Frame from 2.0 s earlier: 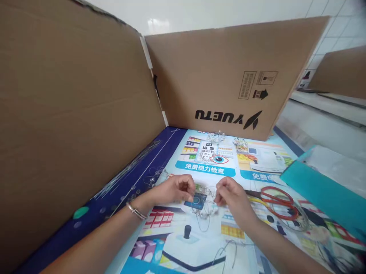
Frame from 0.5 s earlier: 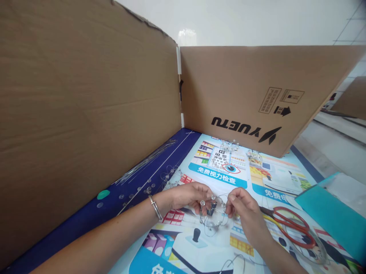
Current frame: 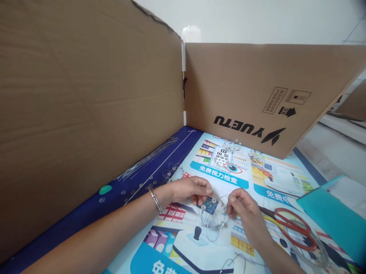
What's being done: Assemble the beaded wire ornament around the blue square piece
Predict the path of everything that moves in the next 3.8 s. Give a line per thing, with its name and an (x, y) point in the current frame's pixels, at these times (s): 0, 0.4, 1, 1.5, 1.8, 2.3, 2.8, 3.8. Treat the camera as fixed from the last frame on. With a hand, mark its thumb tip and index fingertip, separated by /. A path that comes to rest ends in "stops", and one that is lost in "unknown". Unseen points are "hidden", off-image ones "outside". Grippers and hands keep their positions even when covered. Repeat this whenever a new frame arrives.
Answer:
beaded wire ornament: (214, 214) (213, 213) (214, 215) (214, 217) (214, 216) (215, 217) (223, 215) (217, 210)
left hand: (213, 191)/(213, 196) (212, 191)/(209, 196) (213, 193)/(211, 197) (214, 196)/(211, 199) (213, 196)/(210, 198) (213, 205)/(212, 206) (215, 217)/(222, 211) (221, 197)/(221, 198)

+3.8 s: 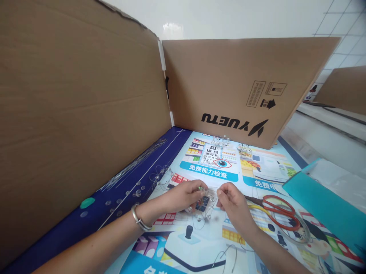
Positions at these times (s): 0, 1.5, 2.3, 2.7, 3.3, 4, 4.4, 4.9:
beaded wire ornament: (205, 205) (208, 216) (205, 211) (207, 211) (203, 211) (203, 213) (203, 213) (210, 209)
yellow-handled pliers: (256, 207) (256, 207) (244, 206) (249, 209) (228, 200) (227, 204) (228, 202) (228, 206)
left hand: (207, 193)/(209, 194) (205, 198)/(207, 203) (202, 192)/(202, 195) (203, 192)/(202, 195) (201, 191)/(202, 194) (206, 200)/(205, 192) (205, 192)/(204, 196) (202, 189)/(203, 192)
right hand: (219, 190)/(220, 195) (219, 193)/(216, 197) (253, 221)/(244, 201) (251, 219)/(251, 203) (230, 208)/(230, 197) (228, 210)/(229, 201) (227, 210)/(229, 199) (228, 212)/(230, 205)

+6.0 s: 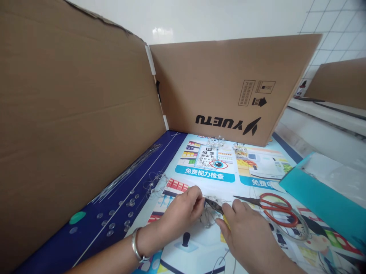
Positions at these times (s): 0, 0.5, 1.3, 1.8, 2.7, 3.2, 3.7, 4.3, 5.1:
beaded wire ornament: (209, 213) (208, 212) (207, 211) (207, 210) (203, 211) (205, 209) (205, 207) (204, 205) (208, 208)
yellow-handled pliers: (221, 211) (221, 209) (219, 207) (219, 206) (220, 208) (223, 207) (224, 205) (228, 202) (228, 203)
left hand: (201, 199)/(199, 202) (199, 194)/(196, 199) (200, 192)/(198, 197) (198, 192)/(197, 196) (197, 189)/(196, 193) (198, 192)/(194, 194) (197, 190)/(195, 194) (195, 191)/(196, 194) (199, 198)/(200, 201)
right hand: (222, 218)/(226, 214) (224, 216)/(226, 213) (222, 215)/(224, 209) (222, 214)/(224, 208) (222, 214)/(224, 209) (224, 212)/(227, 208) (225, 212)/(226, 205) (229, 208)/(229, 202) (229, 207)/(231, 204)

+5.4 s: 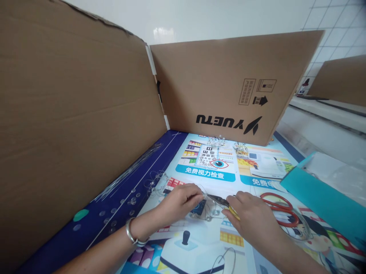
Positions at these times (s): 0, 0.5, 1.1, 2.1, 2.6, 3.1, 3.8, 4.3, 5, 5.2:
beaded wire ornament: (207, 208) (206, 205) (206, 203) (200, 208) (202, 208) (197, 203) (198, 204) stops
yellow-handled pliers: (226, 203) (227, 204) (233, 202) (216, 211) stops
left hand: (202, 195)/(202, 202) (200, 190)/(199, 197) (196, 183)/(195, 190) (195, 183)/(194, 191) (197, 185)/(195, 193) (190, 180)/(190, 188) (195, 184)/(192, 192) (192, 183)/(191, 191) (190, 183)/(189, 189) (188, 182)/(188, 189)
right hand: (228, 209)/(230, 205) (229, 209)/(231, 205) (235, 207)/(236, 201) (219, 220)/(220, 210) (220, 218)/(222, 212) (220, 216)/(224, 208) (219, 217)/(222, 210) (218, 219)/(222, 211) (214, 218)/(219, 209) (212, 218)/(217, 209)

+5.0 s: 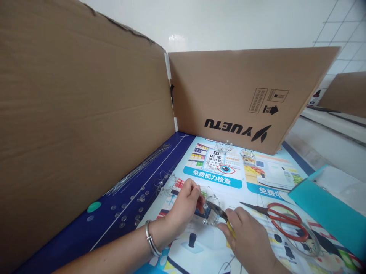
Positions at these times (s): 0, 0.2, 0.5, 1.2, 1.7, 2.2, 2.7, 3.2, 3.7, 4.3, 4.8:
yellow-handled pliers: (224, 215) (223, 215) (223, 217) (232, 209) (237, 213) (238, 209) (236, 211) stops
left hand: (200, 186)/(199, 192) (200, 185)/(198, 192) (199, 185)/(198, 192) (201, 182)/(200, 189) (205, 187)/(206, 194) (205, 187)/(205, 194) (206, 186)/(205, 193) (201, 179)/(200, 184) (206, 203)/(202, 205) (203, 212)/(200, 219) (202, 200)/(199, 202)
right hand: (223, 223)/(227, 215) (220, 223)/(225, 215) (221, 223)/(223, 217) (231, 218)/(232, 207) (235, 219)/(236, 216) (236, 216)/(236, 208) (233, 215)/(235, 214) (237, 216)/(236, 212) (236, 216)/(237, 217) (235, 219)/(235, 216) (234, 217)/(234, 213)

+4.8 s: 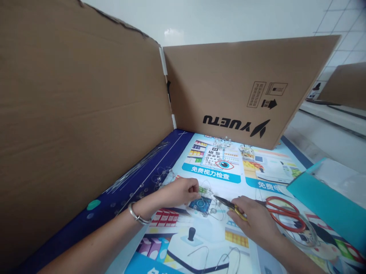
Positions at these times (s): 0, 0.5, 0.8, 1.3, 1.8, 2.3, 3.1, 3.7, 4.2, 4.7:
beaded wire ornament: (209, 198) (207, 195) (210, 193) (210, 208) (210, 207) (211, 208) (212, 206) (214, 206) stops
yellow-handled pliers: (232, 205) (234, 200) (232, 200) (232, 200) (228, 197) stops
left hand: (200, 195)/(197, 196) (199, 189)/(198, 190) (202, 188)/(201, 189) (197, 198)/(205, 205) (202, 199)/(203, 200) (201, 201)/(200, 201) (214, 204)/(208, 195) (211, 192)/(213, 195) (209, 190)/(214, 192) (210, 194)/(215, 194)
right hand: (232, 211)/(232, 207) (233, 206)/(234, 199) (231, 210)/(231, 198) (231, 211)/(230, 198) (230, 211)/(230, 197) (231, 211)/(230, 198) (225, 218)/(216, 204) (227, 209)/(223, 210) (231, 210)/(226, 211) (229, 211)/(227, 207)

